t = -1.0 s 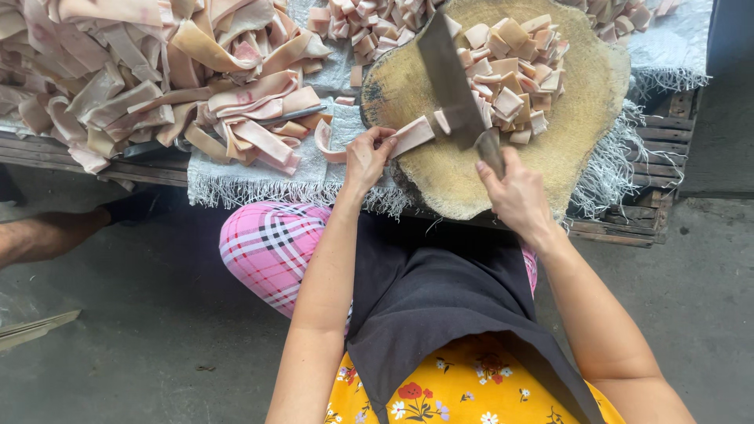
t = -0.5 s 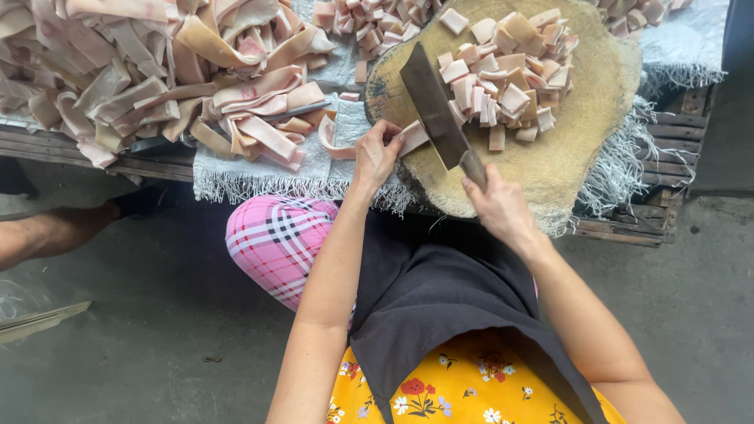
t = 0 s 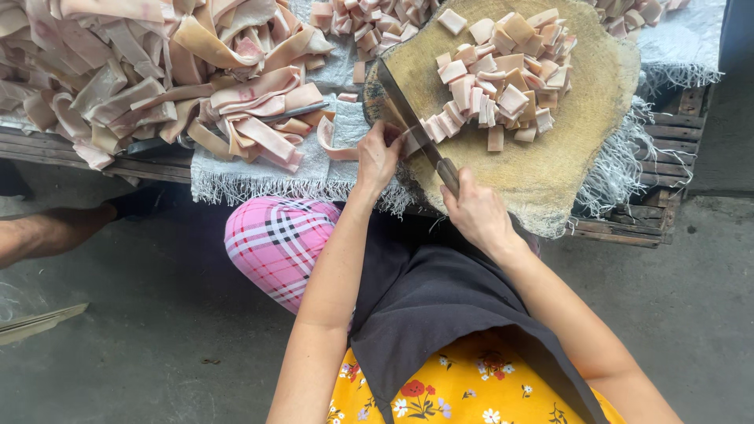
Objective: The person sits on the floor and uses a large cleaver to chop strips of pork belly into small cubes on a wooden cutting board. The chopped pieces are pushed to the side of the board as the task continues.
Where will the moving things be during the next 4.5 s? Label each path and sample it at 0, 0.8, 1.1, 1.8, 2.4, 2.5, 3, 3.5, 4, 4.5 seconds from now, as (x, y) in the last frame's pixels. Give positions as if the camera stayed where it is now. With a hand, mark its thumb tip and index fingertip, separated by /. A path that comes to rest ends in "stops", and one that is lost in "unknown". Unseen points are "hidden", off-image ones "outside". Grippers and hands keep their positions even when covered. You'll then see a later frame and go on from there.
large cleaver: (411, 121) (601, 93) (578, 70) outside (589, 29) (583, 32) (589, 32) (582, 41) (588, 55) (553, 96)
curled pork strip: (363, 150) (338, 147) stops
bunch of chopped pork cubes: (504, 75) (520, 68) (519, 48) outside hidden hidden hidden hidden hidden hidden
small handful of pork cubes: hidden hidden (464, 121) (437, 100) (438, 102) (450, 104) (479, 91) hidden hidden hidden
left hand: (402, 137)/(397, 135) (522, 166)/(500, 112) (546, 113)/(540, 63) outside (446, 136)/(480, 119) (428, 101)/(472, 100) (495, 130)/(523, 121) outside (279, 68)/(264, 42) (319, 54)/(286, 24)
right hand: (444, 185)/(462, 177) (575, 166)/(592, 163) (545, 146)/(562, 150) outside (572, 110)/(586, 121) (569, 112)/(582, 121) (569, 115)/(587, 117) (566, 121)/(584, 124) (580, 138)/(592, 144) (553, 169)/(576, 169)

